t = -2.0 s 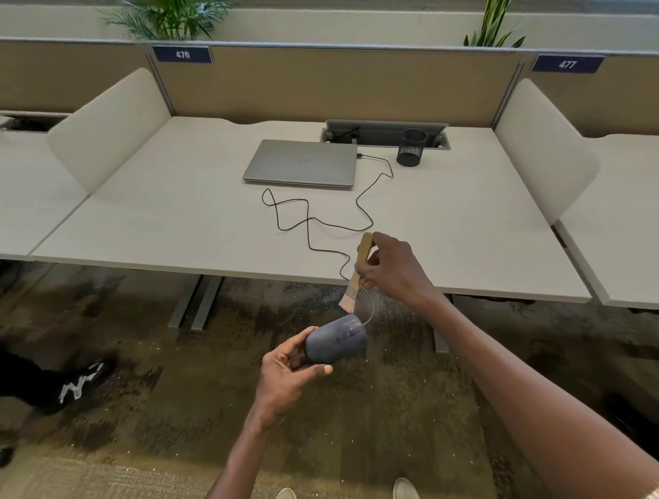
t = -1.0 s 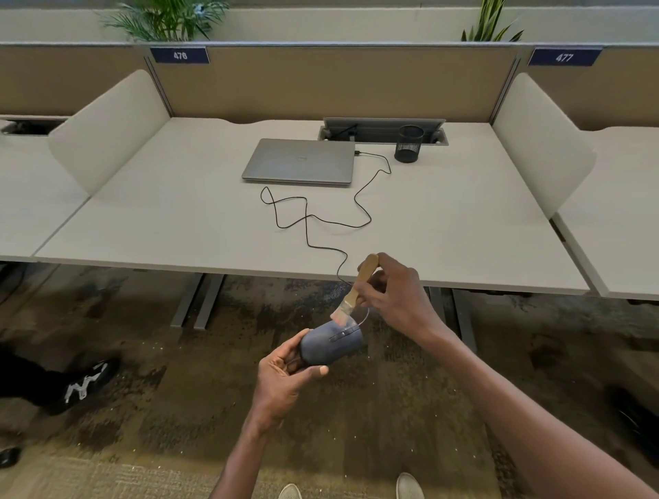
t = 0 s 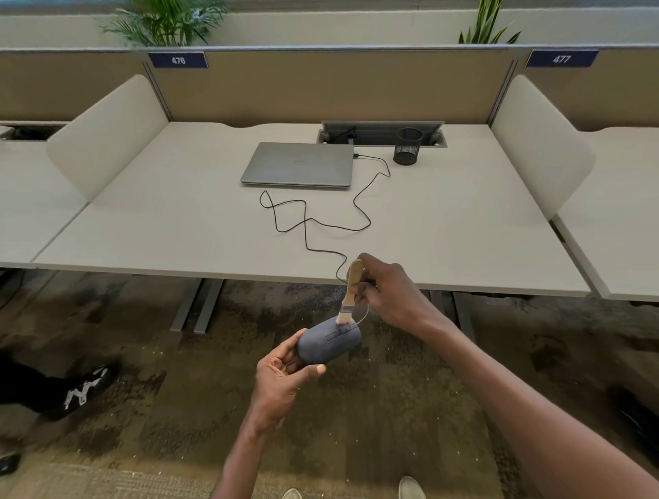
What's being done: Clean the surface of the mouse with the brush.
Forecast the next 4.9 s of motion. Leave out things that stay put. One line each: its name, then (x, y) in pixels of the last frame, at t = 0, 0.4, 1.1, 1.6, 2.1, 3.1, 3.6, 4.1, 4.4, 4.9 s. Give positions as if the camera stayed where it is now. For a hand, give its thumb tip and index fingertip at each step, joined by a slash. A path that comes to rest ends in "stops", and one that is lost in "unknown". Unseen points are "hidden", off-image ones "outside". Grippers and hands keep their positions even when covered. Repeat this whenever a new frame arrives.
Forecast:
small wooden-handled brush: (351, 292) (351, 292) (370, 285) (360, 286) (351, 302) (351, 299) (342, 305) (348, 295) (349, 293) (356, 298)
left hand: (322, 378)/(306, 335) (322, 379)/(306, 337) (320, 379)/(306, 336) (327, 382)/(311, 339) (323, 383)/(310, 339) (325, 378)/(312, 335) (324, 377)/(311, 335) (325, 373)/(311, 332) (325, 373)/(311, 331) (324, 364)/(308, 324)
right hand: (370, 286)/(353, 279) (365, 287)/(355, 281) (389, 279)/(377, 276) (374, 282)/(365, 277) (373, 295)/(356, 289) (353, 292)/(358, 286) (341, 299)/(347, 289) (350, 289)/(355, 283) (352, 286)/(358, 280) (357, 291)/(365, 285)

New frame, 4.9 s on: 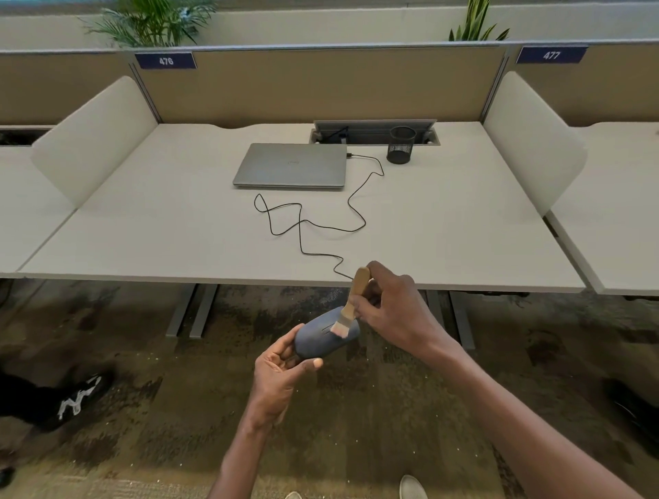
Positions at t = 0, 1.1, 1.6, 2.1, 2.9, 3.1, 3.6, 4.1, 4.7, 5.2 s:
dark blue wired mouse: (326, 333) (332, 340) (334, 346) (335, 351) (325, 338) (323, 337) (322, 335) (321, 331) (315, 323) (322, 323)
small wooden-handled brush: (352, 302) (359, 284) (309, 295) (355, 289) (378, 287) (374, 291) (377, 289) (376, 298) (339, 333) (384, 298)
left hand: (321, 369)/(304, 329) (324, 379)/(309, 336) (327, 383)/(311, 339) (326, 390)/(311, 344) (319, 380)/(302, 336) (318, 378)/(301, 335) (316, 377)/(299, 333) (315, 371)/(297, 330) (316, 362)/(295, 324) (320, 363)/(301, 323)
right hand: (353, 295)/(361, 289) (356, 274)/(361, 269) (307, 285)/(309, 251) (357, 274)/(359, 252) (378, 277)/(392, 250) (374, 283)/(385, 259) (378, 280)/(387, 258) (376, 290)/(388, 271) (337, 335)/(347, 313) (382, 299)/(400, 278)

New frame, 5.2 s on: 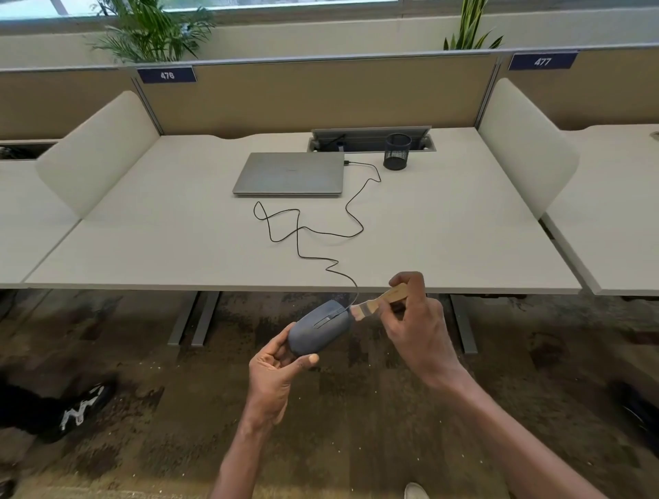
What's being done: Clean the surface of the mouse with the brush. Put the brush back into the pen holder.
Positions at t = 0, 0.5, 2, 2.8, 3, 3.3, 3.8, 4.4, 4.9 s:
dark blue wired mouse: (319, 327) (317, 328) (345, 319) (393, 267) (388, 243) (378, 217) (386, 194) (397, 182) (398, 183)
small wooden-handled brush: (379, 301) (362, 307) (429, 304) (484, 261) (474, 232) (448, 194) (436, 131) (419, 105) (403, 126)
left hand: (317, 366)/(299, 327) (314, 367)/(297, 327) (356, 349)/(320, 321) (419, 290)/(372, 281) (409, 263)/(371, 253) (396, 235)/(364, 226) (403, 211)/(375, 200) (412, 199)/(389, 186) (418, 197)/(392, 185)
right hand: (377, 303)/(394, 281) (362, 304)/(372, 276) (422, 302)/(435, 277) (468, 268)/(484, 232) (461, 243)/(478, 208) (446, 203)/(451, 175) (444, 136)/(441, 116) (427, 103)/(421, 96) (410, 124)/(404, 120)

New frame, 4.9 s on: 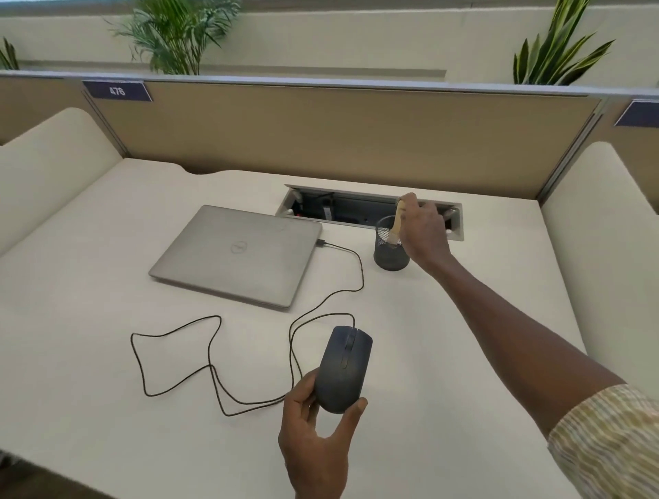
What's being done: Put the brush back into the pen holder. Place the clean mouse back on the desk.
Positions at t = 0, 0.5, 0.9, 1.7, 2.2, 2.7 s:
dark blue wired mouse: (343, 368) (342, 364) (347, 359) (347, 354) (358, 365) (361, 362)
small wooden-handled brush: (396, 224) (390, 241) stops
left hand: (372, 411)/(326, 376) (369, 408)/(324, 371) (372, 406)/(331, 367) (367, 385)/(327, 360) (371, 408)/(342, 365) (360, 398)/(345, 361)
right hand: (412, 217)/(406, 206) (402, 223)/(400, 227) (408, 220)/(403, 207) (378, 360)/(373, 348) (379, 375)/(377, 355) (378, 376)/(367, 371)

